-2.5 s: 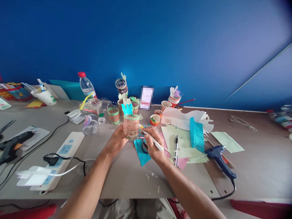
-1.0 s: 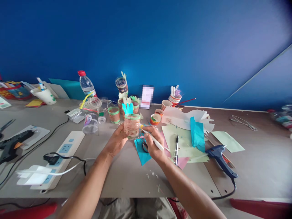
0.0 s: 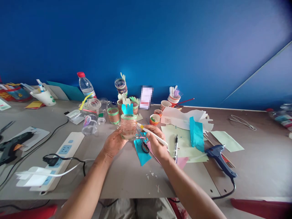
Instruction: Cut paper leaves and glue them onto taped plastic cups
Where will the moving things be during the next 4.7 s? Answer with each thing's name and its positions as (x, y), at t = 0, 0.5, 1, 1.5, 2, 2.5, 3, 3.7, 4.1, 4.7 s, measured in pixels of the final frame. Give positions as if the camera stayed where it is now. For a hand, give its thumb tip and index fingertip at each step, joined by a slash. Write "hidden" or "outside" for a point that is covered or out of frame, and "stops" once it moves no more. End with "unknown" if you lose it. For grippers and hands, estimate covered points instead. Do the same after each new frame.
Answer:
taped plastic cup with teal paper leaves: (129, 127) (129, 127) (129, 128) (128, 127) (128, 127) (128, 127) (129, 127) (132, 128) (134, 129) (126, 125)
left hand: (124, 128)/(131, 122) (123, 129)/(130, 122) (123, 129)/(130, 122) (122, 128)/(129, 121) (121, 127)/(130, 121) (120, 127)/(128, 120) (123, 127)/(130, 121) (128, 129)/(133, 123) (131, 132)/(134, 125) (121, 127)/(125, 119)
right hand: (147, 133)/(143, 128) (145, 133)/(142, 129) (147, 131)/(144, 127) (147, 132)/(144, 127) (147, 131)/(143, 127) (151, 131)/(147, 122) (144, 137)/(143, 126) (141, 137)/(143, 125) (141, 138)/(143, 124) (146, 134)/(147, 124)

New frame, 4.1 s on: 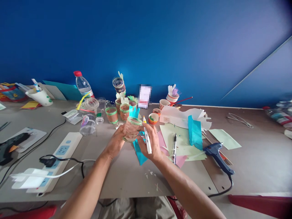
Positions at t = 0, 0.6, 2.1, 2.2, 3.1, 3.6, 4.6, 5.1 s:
taped plastic cup with teal paper leaves: (132, 129) (124, 124) (126, 123) (125, 124) (123, 123) (125, 125) stops
white marker with orange-yellow tip: (147, 136) (149, 134) (134, 143) (134, 143) (134, 140) (137, 135) (136, 139) (136, 139)
left hand: (130, 132)/(133, 125) (119, 126)/(123, 119) (121, 127)/(128, 120) (121, 128)/(127, 120) (120, 129)/(124, 121) (121, 129)/(125, 121) stops
right hand: (139, 137)/(141, 124) (144, 133)/(146, 123) (140, 140)/(133, 136) (140, 138)/(134, 132) (130, 146)/(132, 137) (134, 140)/(135, 136) (170, 119)/(166, 120) (181, 104)/(177, 104)

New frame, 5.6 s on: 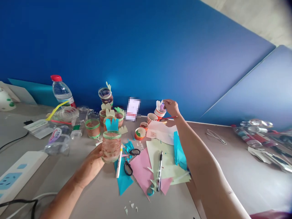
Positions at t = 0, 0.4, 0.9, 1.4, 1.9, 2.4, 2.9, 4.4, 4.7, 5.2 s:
white marker with lemon-yellow tip: hidden hidden (161, 105) (152, 121) (130, 162) (123, 164) (129, 158) (138, 148) (145, 143) (139, 146)
translucent white marker cap: hidden hidden hidden hidden (114, 187) (111, 184) (118, 175) (117, 173) hidden hidden
left hand: (105, 149)/(115, 141) (109, 151)/(115, 141) (108, 151)/(110, 141) (106, 152)/(108, 140) (103, 153)/(107, 141) (95, 148)/(97, 146) (122, 166)/(124, 168) (112, 153)/(127, 160) (118, 159)/(122, 157) (124, 171)/(126, 161)

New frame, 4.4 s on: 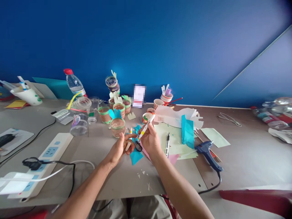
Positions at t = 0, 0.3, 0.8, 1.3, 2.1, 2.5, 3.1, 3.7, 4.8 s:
white marker with orange-yellow tip: (131, 132) (131, 132) (133, 139) (136, 140) (112, 128) (94, 119) (108, 121) (138, 132) (137, 132)
white marker with lemon-yellow tip: (146, 128) (152, 123) (146, 126) (146, 127) (144, 128) (145, 127) (128, 140) (156, 124) (155, 125)
translucent white marker cap: (128, 146) hidden hidden hidden (125, 149) (125, 149) (124, 151) (147, 125) (146, 125)
left hand: (123, 131)/(137, 138) (129, 138)/(132, 137) (135, 147)/(136, 140) (133, 147)/(134, 143) (114, 132)/(114, 131) (98, 126)/(98, 126) (109, 131)/(110, 128) (132, 140)/(133, 139) (131, 138)/(132, 140)
right hand: (149, 122)/(146, 123) (152, 122)/(151, 120) (142, 127)/(140, 123) (142, 127)/(140, 122) (138, 129)/(138, 124) (139, 130)/(138, 124) (125, 150)/(124, 144) (150, 126)/(150, 123) (148, 125)/(149, 124)

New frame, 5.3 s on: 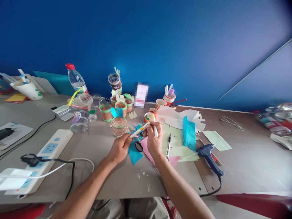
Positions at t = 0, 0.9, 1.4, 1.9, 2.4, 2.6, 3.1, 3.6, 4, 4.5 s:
taped plastic cup with teal paper leaves: (119, 127) (119, 127) (119, 126) (120, 127) (122, 128) (122, 128) (125, 131) (125, 132) (125, 130) (125, 130)
white marker with orange-yellow tip: (138, 131) (138, 136) (134, 144) stops
white marker with lemon-yellow tip: (155, 128) (156, 125) (147, 128) (140, 130) (142, 131) (148, 130) (151, 134) (148, 135) (149, 134) (142, 133)
translucent white marker cap: (146, 125) (143, 129) hidden hidden hidden (140, 133) hidden hidden hidden hidden
left hand: (132, 137)/(132, 143) (134, 141)/(131, 136) (115, 129)/(110, 120) unknown
right hand: (149, 125)/(150, 124) (148, 126)/(150, 120) (139, 131)/(138, 124) (134, 135)/(132, 128) (135, 136)/(134, 129) (144, 133)/(143, 123) (152, 130)/(149, 134) (144, 132)/(139, 130) (145, 132)/(144, 123) (135, 135)/(136, 126)

